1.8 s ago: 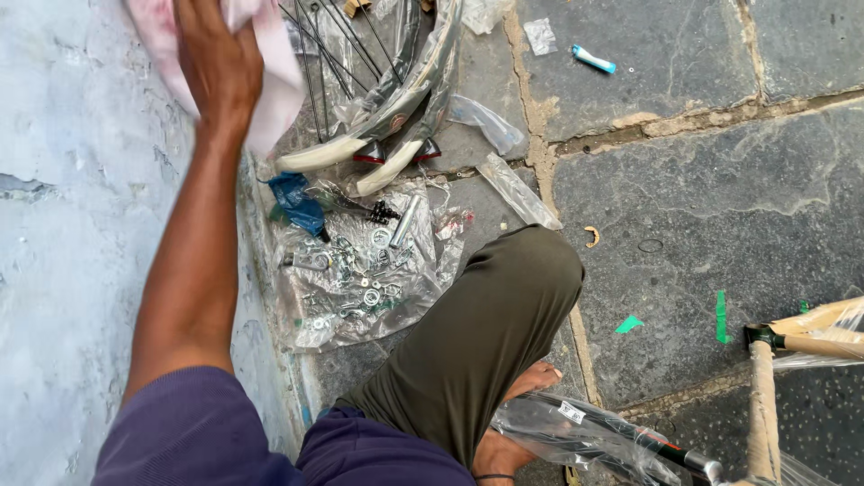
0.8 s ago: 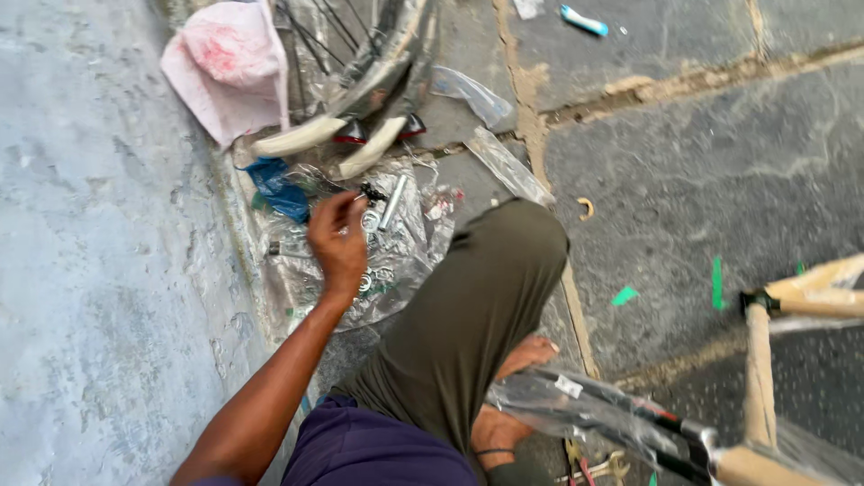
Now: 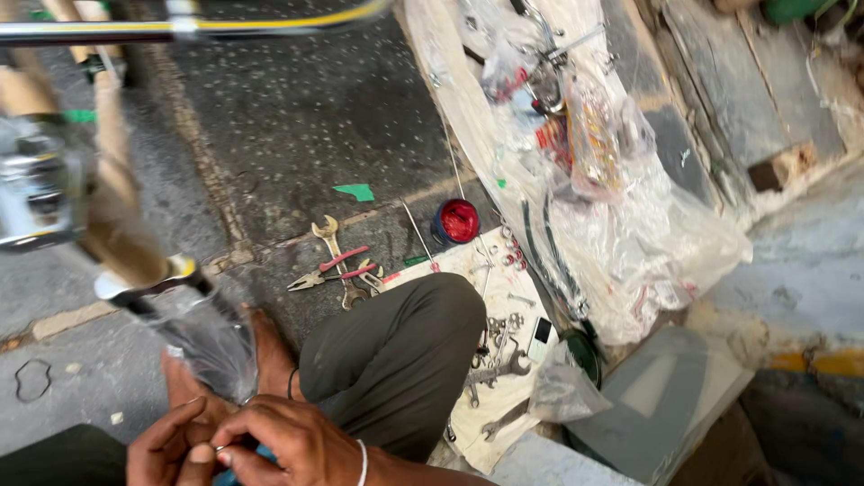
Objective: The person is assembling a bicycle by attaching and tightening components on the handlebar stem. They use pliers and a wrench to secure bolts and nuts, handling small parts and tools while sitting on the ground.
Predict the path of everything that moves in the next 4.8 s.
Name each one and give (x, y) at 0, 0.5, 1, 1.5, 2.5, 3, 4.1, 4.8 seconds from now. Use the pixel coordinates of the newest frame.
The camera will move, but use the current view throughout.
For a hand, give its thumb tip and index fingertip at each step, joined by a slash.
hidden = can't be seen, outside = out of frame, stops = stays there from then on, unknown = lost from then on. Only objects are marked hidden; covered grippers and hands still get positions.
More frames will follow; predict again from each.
chrome U-shaped brake stirrup with rod: hidden hidden hidden (541, 353) (328, 398) (292, 363) (160, 422) (207, 383)
short red-handled screwdriver: hidden (515, 343) (515, 343) (515, 343) (515, 343) (515, 343) (515, 343) (449, 376)
left hand: (204, 440)/(189, 413) (233, 378)/(226, 356) (252, 363)/(236, 335) (312, 342)/(285, 304) (259, 432)/outside (292, 376)/(297, 402) (192, 411)/(176, 434) (240, 376)/(213, 371)
right hand: (227, 458)/(230, 440) (567, 359)/(563, 350) (521, 348)/(522, 349) (551, 347)/(547, 354) (389, 403)/(390, 484) (348, 364)/(328, 426) (542, 318)/(543, 310) (459, 326)/(472, 312)

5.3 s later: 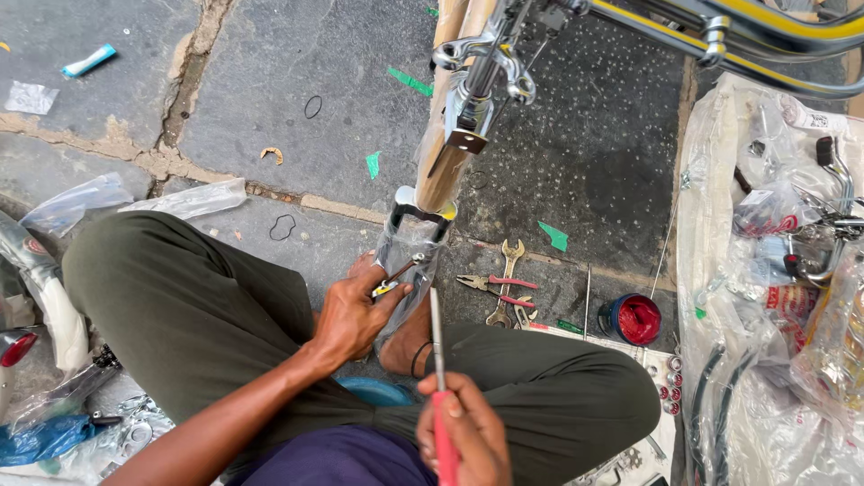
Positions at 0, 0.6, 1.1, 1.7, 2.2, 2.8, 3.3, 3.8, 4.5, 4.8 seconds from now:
chrome U-shaped brake stirrup with rod: (385, 288) (380, 298) (378, 306) (373, 316) (374, 315) (356, 279) (377, 297) (394, 304) (410, 320) (392, 297)
short red-handled screwdriver: (441, 394) (402, 363) (415, 371) (431, 417) (430, 401) (469, 236) stops
small silver bolt with nut: (419, 258) (431, 274) (429, 288) (438, 334) (423, 320) (459, 331) (439, 317) (444, 318) (438, 319) (418, 329)
left hand: (404, 289)/(388, 284) (397, 300)/(384, 276) (376, 312)/(386, 279) (367, 329)/(391, 291) (375, 320)/(389, 295) (371, 284)/(371, 266) (388, 299)/(387, 285) (396, 312)/(401, 301) (401, 330)/(410, 315) (395, 331)/(412, 302)
right hand: (456, 402)/(429, 385) (436, 364)/(398, 354) (441, 362)/(405, 376) (461, 407)/(422, 439) (459, 391)/(420, 416) (472, 315)/(468, 311) (452, 316)/(444, 304) (449, 323)/(451, 309) (431, 329)/(453, 303) (423, 338)/(428, 320)

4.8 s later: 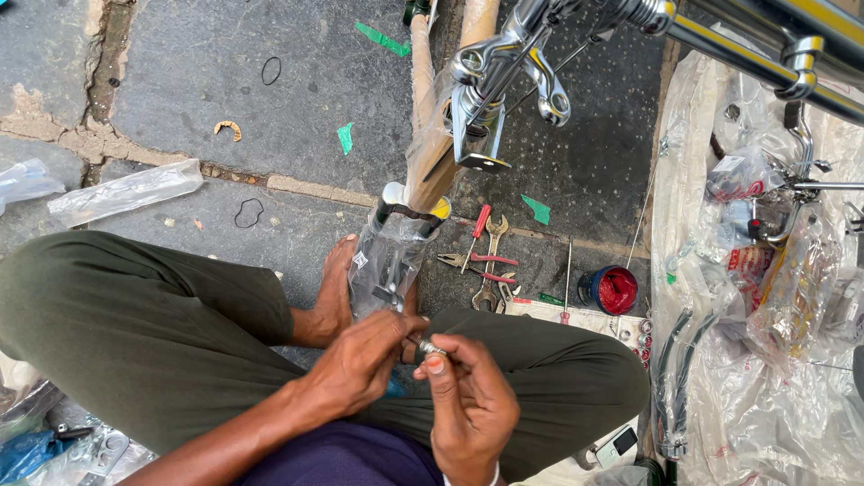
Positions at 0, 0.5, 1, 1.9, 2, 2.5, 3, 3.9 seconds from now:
chrome U-shaped brake stirrup with rod: (396, 308) (396, 332) (405, 327) (375, 360) (370, 364) (347, 395) (331, 397) (331, 393)
small silver bolt with nut: (431, 350) (436, 371) (450, 395) (439, 416) (439, 419) (455, 413) (442, 377) (458, 384)
left hand: (400, 344)/(420, 314) (429, 367)/(433, 347) (427, 363)/(433, 350) (439, 401)/(442, 386) (438, 400)/(443, 387) (443, 399)/(450, 384) (431, 375)/(430, 367) (425, 364)/(427, 354)
right hand: (437, 360)/(440, 338) (439, 383)/(452, 366) (447, 403)/(465, 390) (431, 427)/(453, 415) (430, 425)/(455, 415) (450, 419)/(472, 409) (446, 390)/(450, 372) (459, 395)/(472, 378)

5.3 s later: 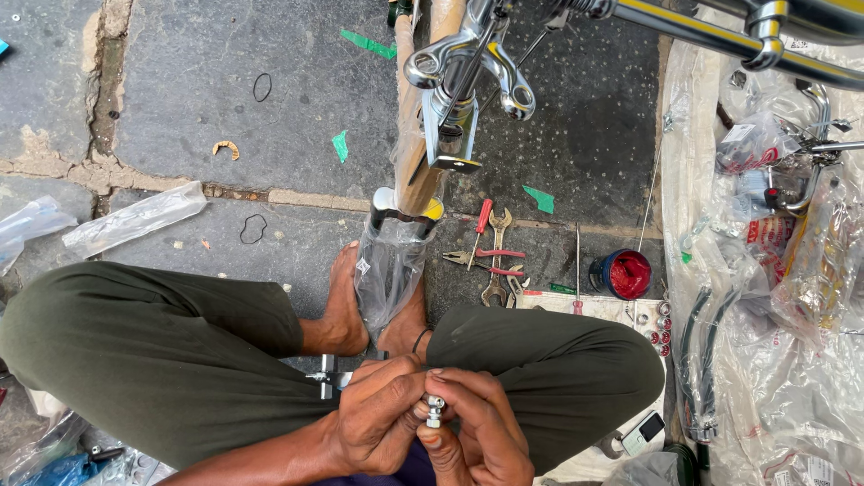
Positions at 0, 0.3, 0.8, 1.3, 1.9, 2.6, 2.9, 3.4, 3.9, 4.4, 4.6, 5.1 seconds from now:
chrome U-shaped brake stirrup with rod: (344, 378) (342, 406) (327, 432) (372, 391) (365, 434) (343, 382) (358, 390) (352, 390) (351, 363) (327, 325) (326, 337) (329, 352)
red-handled pliers: (478, 259) (478, 259) (478, 259) (478, 259) (478, 259) (478, 259) (478, 259) (478, 259) (478, 259) (470, 256) (472, 258) (428, 300)
small silver bolt with nut: (433, 416) (447, 406) (433, 418) (400, 456) (351, 423) (338, 333) (333, 343) (330, 348) (325, 288) (315, 224) (325, 230) (335, 248)
left hand: (437, 403)/(440, 390) (440, 400)/(447, 384) (429, 419)/(438, 396) (409, 484)/(409, 434) (353, 446)/(371, 433) (349, 339)/(320, 334) (336, 344)/(321, 358) (323, 358)/(353, 357) (327, 300)/(348, 311) (309, 237)/(335, 232) (312, 235)/(341, 238) (328, 272)/(341, 234)
right hand: (426, 424)/(435, 380) (439, 413)/(448, 375) (424, 421)/(421, 390) (437, 444)/(410, 394) (353, 423)/(368, 412) (355, 388)/(358, 358) (353, 392)/(367, 390) (334, 392)/(339, 364) (449, 288)/(436, 283) (485, 257)/(490, 242) (482, 269)/(483, 258) (451, 331)/(460, 285)

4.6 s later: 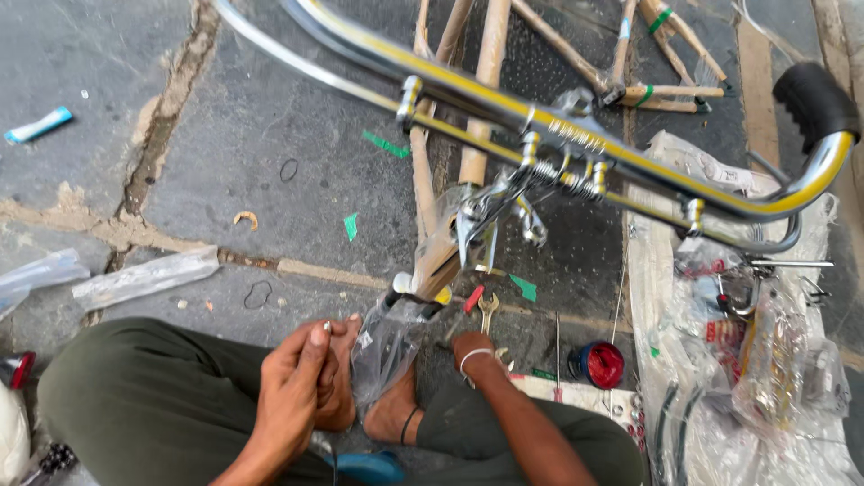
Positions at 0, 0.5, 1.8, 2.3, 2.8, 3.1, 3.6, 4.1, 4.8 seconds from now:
chrome U-shaped brake stirrup with rod: (321, 440) (325, 458) outside (302, 447) (309, 332) (385, 338) (402, 341) (267, 410) (275, 437)
red-handled pliers: (452, 342) (430, 402) (404, 400) (507, 407) (622, 352) (599, 282) (589, 253) (653, 445) (550, 416)
small silver bolt with nut: (327, 327) (338, 347) (333, 359) (405, 451) (476, 203) (477, 160) (474, 156) (424, 402) (410, 440)
left hand: (315, 333)/(340, 333) (330, 372)/(343, 332) (329, 372)/(333, 350) (394, 452)/(396, 422) (449, 241)/(463, 213) (462, 191)/(477, 171) (463, 192)/(484, 177) (404, 401)/(417, 378) (396, 431)/(405, 415)
right hand: (461, 352)/(461, 340) (445, 432)/(456, 385) (415, 393)/(425, 349) (468, 424)/(502, 385) (586, 352)/(663, 323) (588, 270)/(654, 245) (591, 282)/(628, 274) (587, 384)/(624, 407) (507, 427)/(546, 401)

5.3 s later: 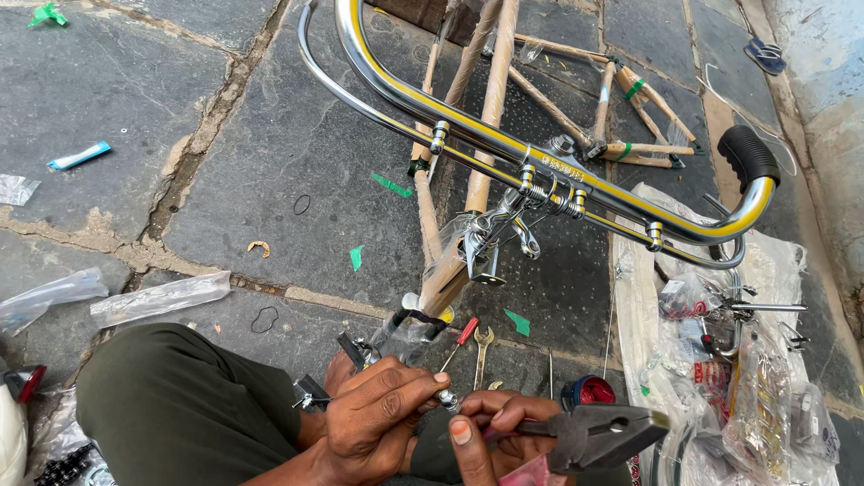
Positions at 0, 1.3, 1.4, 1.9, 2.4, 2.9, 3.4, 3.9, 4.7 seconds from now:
chrome U-shaped brake stirrup with rod: (354, 362) (333, 388) (340, 360) (419, 309) (419, 302) (404, 335) (346, 356) (348, 368) (352, 366)
red-handled pliers: (574, 448) (556, 375) (584, 321) (558, 202) (520, 204) (593, 251) (503, 324) (459, 361) (459, 361)
small silver bolt with nut: (450, 401) (457, 326) (468, 257) (489, 163) (484, 157) (473, 197) (420, 405) (421, 323) (434, 310)
left hand: (431, 399)/(441, 377) (444, 333)/(450, 309) (456, 285)/(464, 264) (482, 178)/(496, 187) (477, 175)/(490, 183) (452, 226)/(467, 224) (411, 394)/(421, 379) (413, 335)/(420, 321) (421, 325)/(426, 311)
right hand: (465, 416)/(501, 409) (502, 404)/(533, 358) (520, 396)/(584, 329) (545, 271)/(591, 210) (528, 261)/(567, 196) (556, 310)/(606, 259) (466, 349)/(459, 366) (491, 294)/(497, 295) (445, 283)/(446, 276)

